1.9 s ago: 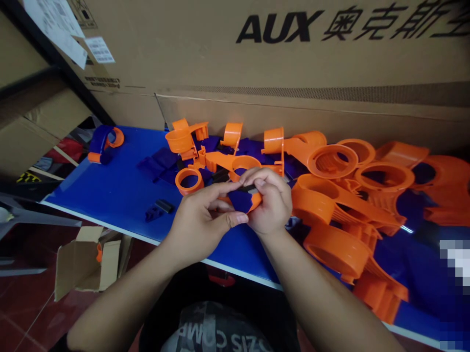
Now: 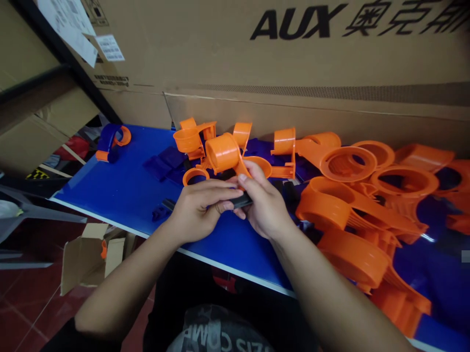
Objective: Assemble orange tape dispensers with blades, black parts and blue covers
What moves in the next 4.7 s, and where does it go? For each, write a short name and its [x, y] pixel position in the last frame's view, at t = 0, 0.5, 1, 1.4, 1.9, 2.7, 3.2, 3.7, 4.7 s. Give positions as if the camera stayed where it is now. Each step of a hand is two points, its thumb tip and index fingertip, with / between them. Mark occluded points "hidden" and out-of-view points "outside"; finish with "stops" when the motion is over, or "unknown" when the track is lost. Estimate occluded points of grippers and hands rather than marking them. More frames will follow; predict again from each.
orange tape dispenser body: [231, 161] [236, 157] [239, 157] [239, 159] [240, 160] [241, 162] [241, 163] [246, 160] [244, 160]
small blue side plate with black roller: [239, 200] [242, 194] [243, 195] [241, 192] [241, 192] [240, 190] [243, 190] [244, 189] [238, 187]
left hand: [237, 204]/[246, 193] [234, 197]/[240, 181] [232, 195]/[239, 180] [240, 196]/[240, 178] [234, 195]/[239, 182] [231, 200]/[238, 198] [236, 199]/[245, 192] [236, 191]/[245, 188] [232, 197]/[239, 192]
right hand: [237, 173]/[233, 162] [246, 170]/[239, 155] [245, 168]/[242, 156] [247, 165]/[240, 158] [245, 166]/[241, 159] [246, 163]/[242, 160] [250, 161]/[243, 160] [247, 167]/[247, 161] [247, 162]/[246, 159]

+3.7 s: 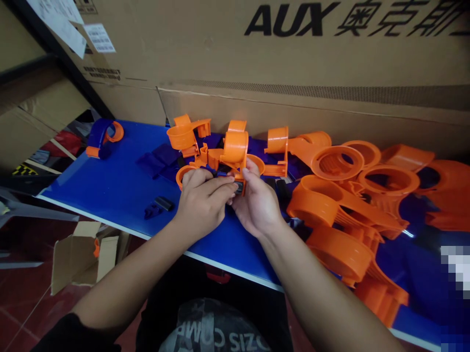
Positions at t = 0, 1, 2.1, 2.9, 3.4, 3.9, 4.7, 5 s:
orange tape dispenser body: [239, 158] [237, 158] [233, 157] [232, 158] [224, 160] [223, 160] [228, 159] [229, 159]
small blue side plate with black roller: [236, 187] [231, 184] [231, 184] [231, 188] [229, 193] [229, 194] [234, 191] [233, 191]
left hand: [228, 189]/[238, 186] [225, 195]/[232, 190] [230, 195]/[226, 167] [227, 197]/[233, 169] [233, 202]/[231, 177] [232, 203]/[230, 178] [232, 211]/[222, 179] [236, 211]/[229, 181]
right hand: [240, 165]/[240, 159] [240, 160]/[239, 157] [229, 172]/[233, 160] [232, 178]/[233, 164] [230, 182]/[230, 165] [230, 183]/[230, 167] [235, 177]/[236, 169] [233, 179]/[236, 171]

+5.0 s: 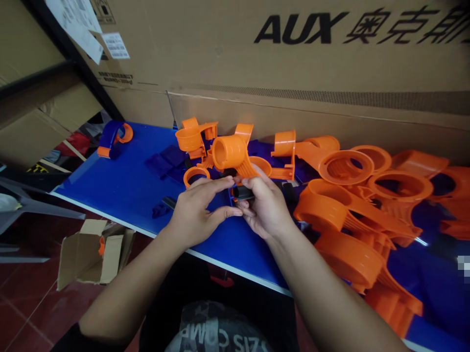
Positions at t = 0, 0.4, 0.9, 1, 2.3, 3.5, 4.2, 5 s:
left hand: [243, 212]/[237, 182] [241, 209]/[241, 186] [239, 208]/[239, 182] [237, 207]/[239, 183] [237, 208]/[239, 181] [236, 217]/[229, 162] [230, 207]/[196, 156] [165, 175]/[160, 158]
right hand: [242, 181]/[244, 173] [241, 180]/[244, 169] [242, 180]/[244, 171] [243, 180]/[244, 170] [240, 183]/[241, 160] [243, 179]/[243, 164] [238, 179]/[241, 160] [244, 168]/[243, 155]

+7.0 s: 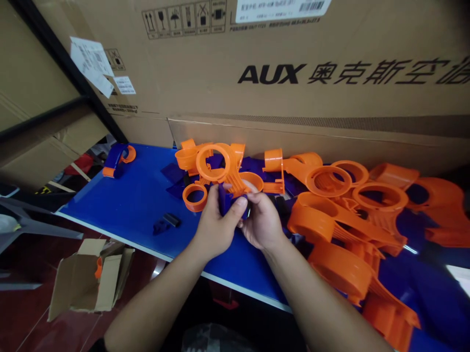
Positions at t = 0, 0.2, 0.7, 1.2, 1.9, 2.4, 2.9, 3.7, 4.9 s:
orange tape dispenser body: [224, 171] [233, 165] [231, 164] [228, 183] [239, 209] [236, 193] [238, 200] [240, 196] [237, 200]
curved blue cover: [226, 200] [233, 194] [225, 196] [187, 189] [222, 207] [224, 186] [221, 186] [222, 192] [229, 195]
left hand: [244, 196]/[234, 185] [256, 196]/[240, 185] [244, 200]/[226, 180] [212, 211]/[213, 163] [222, 218]/[238, 189] [228, 205]/[231, 173] [211, 221]/[231, 174] [217, 224]/[232, 178] [204, 210]/[230, 192]
right hand: [245, 188]/[234, 181] [255, 183]/[239, 177] [250, 173]/[236, 178] [248, 180]/[229, 184] [242, 178]/[218, 192] [233, 196]/[236, 171] [226, 224]/[238, 179] [224, 217]/[238, 178] [227, 212]/[236, 180]

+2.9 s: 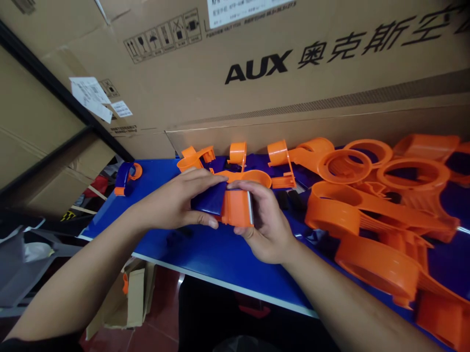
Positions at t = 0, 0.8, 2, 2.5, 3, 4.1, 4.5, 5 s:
orange tape dispenser body: [236, 207] [239, 203] [238, 207] [238, 208] [226, 211] [143, 182] [145, 179] [140, 181]
curved blue cover: [210, 199] [215, 204] [223, 203] [223, 204] [210, 218] [125, 174] [130, 174] [137, 173]
left hand: [217, 230]/[231, 179] [225, 233]/[232, 183] [211, 219]/[232, 197] [212, 219]/[231, 197] [233, 230]/[229, 181] [150, 179]/[141, 167] [152, 175]/[148, 170] [187, 196]/[180, 189]
right hand: [232, 232]/[238, 184] [230, 225]/[239, 182] [231, 219]/[237, 184] [233, 214]/[237, 183] [226, 221]/[228, 181] [224, 215]/[221, 184] [226, 214]/[222, 184] [229, 209]/[228, 184]

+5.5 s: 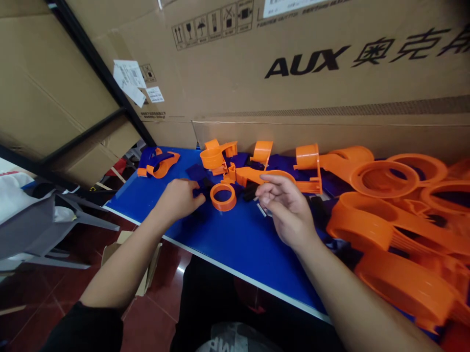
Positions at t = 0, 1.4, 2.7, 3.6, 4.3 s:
curved blue cover: hidden [270, 206] [246, 238] stops
orange tape dispenser body: [224, 193] [226, 196] [291, 204] [282, 217] [270, 232]
small metal blade: [262, 208] hidden hidden [231, 182] [266, 187]
left hand: [200, 193]/[199, 192] [237, 205]/[230, 194] [269, 207]/[273, 207] [229, 179]/[234, 170] [251, 197]/[255, 190]
right hand: [261, 196]/[262, 177] [261, 184]/[262, 177] [301, 176]/[310, 169] [286, 189]/[276, 182] [288, 189]/[264, 187]

